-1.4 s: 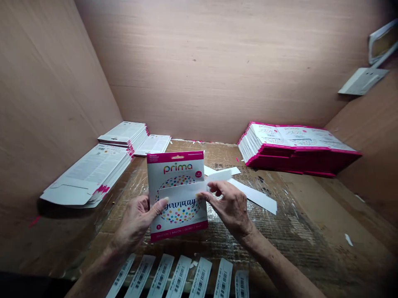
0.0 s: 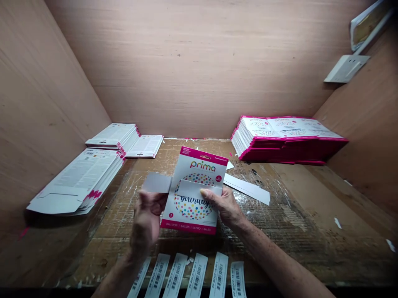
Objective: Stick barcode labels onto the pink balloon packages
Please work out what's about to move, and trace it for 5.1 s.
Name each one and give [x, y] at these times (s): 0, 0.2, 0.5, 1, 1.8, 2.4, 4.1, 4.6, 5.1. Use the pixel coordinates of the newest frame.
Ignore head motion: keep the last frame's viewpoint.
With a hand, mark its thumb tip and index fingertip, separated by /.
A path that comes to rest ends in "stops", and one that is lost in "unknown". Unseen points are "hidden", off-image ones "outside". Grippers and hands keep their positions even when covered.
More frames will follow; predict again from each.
pink Prima balloon package bundle: [195, 191] [197, 190] [197, 196] [196, 198] [210, 213] [199, 199] [320, 132] [314, 124] [291, 122]
white paper band: [185, 190] [185, 191] [188, 199] [188, 197] [199, 204] [194, 193] [320, 129] [313, 122] hidden
white barcode label: [238, 280] [238, 280] [238, 280] [238, 280] [248, 293] [203, 193] [325, 128] hidden hidden
left hand: [151, 187]/[168, 202] [160, 177]/[171, 190] [180, 186]/[189, 187] [183, 188]/[185, 189] [194, 199]/[186, 201] [189, 190]/[186, 195] unknown
right hand: [204, 192]/[200, 190] [204, 194]/[200, 191] [204, 197]/[200, 194] [201, 197]/[196, 194] [248, 275]/[252, 273] [210, 193]/[214, 200] [333, 134]/[332, 138] [293, 131]/[301, 131] [244, 124]/[245, 122]

